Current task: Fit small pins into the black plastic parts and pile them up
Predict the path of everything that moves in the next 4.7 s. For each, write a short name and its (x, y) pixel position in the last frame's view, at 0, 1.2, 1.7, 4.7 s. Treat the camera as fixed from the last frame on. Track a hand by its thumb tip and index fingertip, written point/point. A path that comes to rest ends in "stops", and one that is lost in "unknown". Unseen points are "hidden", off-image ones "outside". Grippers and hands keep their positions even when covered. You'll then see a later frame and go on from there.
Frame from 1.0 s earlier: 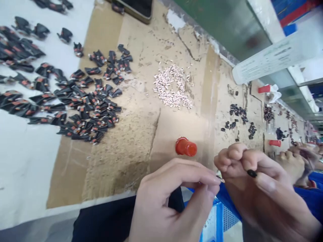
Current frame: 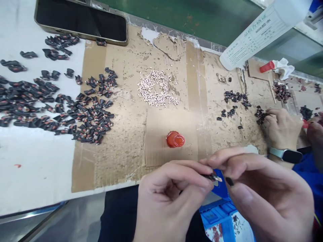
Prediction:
left hand: (210, 180)/(215, 188) (208, 183)/(219, 199) (209, 184)/(225, 206) (121, 126)/(126, 121)
right hand: (220, 177)/(229, 183) (213, 182)/(223, 184) (215, 184)/(222, 186) (201, 108)/(192, 106)

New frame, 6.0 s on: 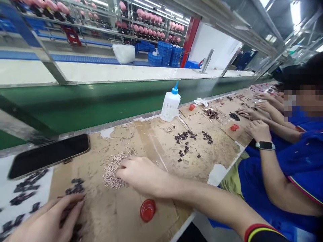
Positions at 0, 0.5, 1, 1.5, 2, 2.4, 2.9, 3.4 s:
small pale pin: hidden hidden hidden (137, 223) (139, 232) outside (151, 216) (150, 215)
right hand: (123, 175)/(120, 180) (126, 174)/(115, 184) (144, 197)/(145, 184) (141, 223)/(138, 215) (138, 233)/(136, 237) (147, 238)/outside (154, 214)/(150, 217) (154, 215)/(149, 217)

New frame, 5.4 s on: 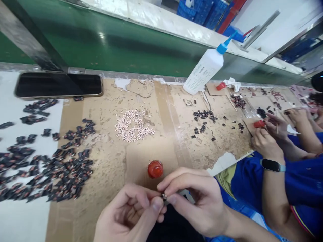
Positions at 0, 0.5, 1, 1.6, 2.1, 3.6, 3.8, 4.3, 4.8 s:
black plastic part: (164, 198) (171, 195) hidden hidden hidden hidden hidden hidden hidden
small pale pin: hidden hidden hidden hidden hidden (158, 177) (159, 185) (164, 177) (167, 172)
right hand: (170, 200)/(164, 202) (188, 189)/(184, 192) (175, 131)/(173, 127) (140, 126)/(136, 133) (151, 128)/(152, 125) (156, 177)/(155, 183) (158, 187)/(156, 193) (163, 195)/(164, 204) (171, 172)/(167, 174)

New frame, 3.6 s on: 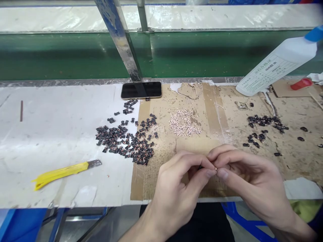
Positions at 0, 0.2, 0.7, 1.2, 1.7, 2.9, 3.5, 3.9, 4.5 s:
black plastic part: hidden hidden hidden hidden hidden (210, 184) (217, 180) (245, 136) hidden
small pale pin: (216, 169) (216, 176) (215, 173) (214, 172) (207, 170) (213, 186) (220, 181) hidden hidden
left hand: (210, 169)/(213, 174) (210, 175)/(213, 180) (209, 188)/(217, 192) (190, 180)/(191, 179) (179, 177)/(188, 175) (210, 187)/(211, 186) (226, 188)/(206, 181) (157, 138)/(162, 135) (149, 146)/(157, 141)
right hand: (212, 169)/(214, 172) (213, 178)/(215, 180) (216, 187)/(218, 195) (217, 173)/(215, 173) (212, 172)/(208, 172) (212, 187)/(213, 189) (220, 187)/(216, 180) (251, 139)/(250, 136) (191, 128)/(186, 129)

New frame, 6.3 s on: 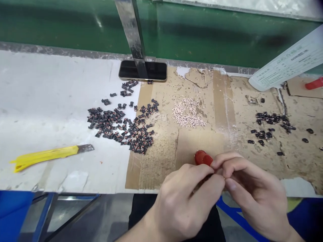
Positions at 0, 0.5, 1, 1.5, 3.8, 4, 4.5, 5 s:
black plastic part: hidden (179, 165) (207, 172) (217, 179) hidden hidden hidden hidden
small pale pin: hidden (211, 165) (225, 174) (224, 181) hidden hidden hidden hidden
small pale pin: hidden hidden hidden hidden hidden hidden (220, 130) (222, 147)
left hand: (213, 179)/(223, 183) (177, 169)/(185, 163) (201, 173)/(207, 167) (218, 178)/(217, 173) (146, 132)/(149, 132) (143, 129)/(150, 127) (170, 136)/(177, 137) (211, 155)/(224, 158)
right hand: (223, 175)/(227, 182) (215, 166)/(214, 167) (224, 172)/(226, 179) (222, 181)/(225, 185) (204, 119)/(194, 122) (201, 117)/(194, 118) (222, 130)/(218, 127) (219, 157)/(223, 149)

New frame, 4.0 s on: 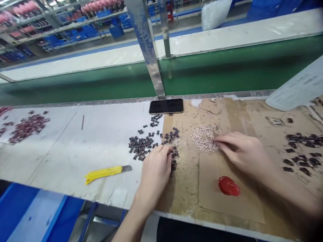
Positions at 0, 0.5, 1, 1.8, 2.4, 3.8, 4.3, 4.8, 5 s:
black plastic part: hidden (190, 160) hidden hidden hidden (246, 208) (247, 206) (271, 166) (277, 158)
small pale pin: hidden (238, 156) (243, 174) (253, 213) (239, 195) (250, 210) (249, 207) hidden hidden
left hand: (168, 153)/(173, 151) (191, 161)/(197, 162) (231, 181)/(244, 184) (273, 232)/(257, 219) (207, 187)/(214, 182) (245, 204)/(251, 207) (253, 202)/(248, 202) (201, 165)/(201, 154) (177, 149)/(181, 147)
right hand: (219, 142)/(212, 143) (239, 156)/(236, 153) (240, 183)/(243, 176) (253, 214)/(255, 218) (245, 196)/(243, 196) (251, 213)/(253, 216) (253, 213)/(249, 211) (277, 172)/(278, 164) (282, 164)/(278, 156)

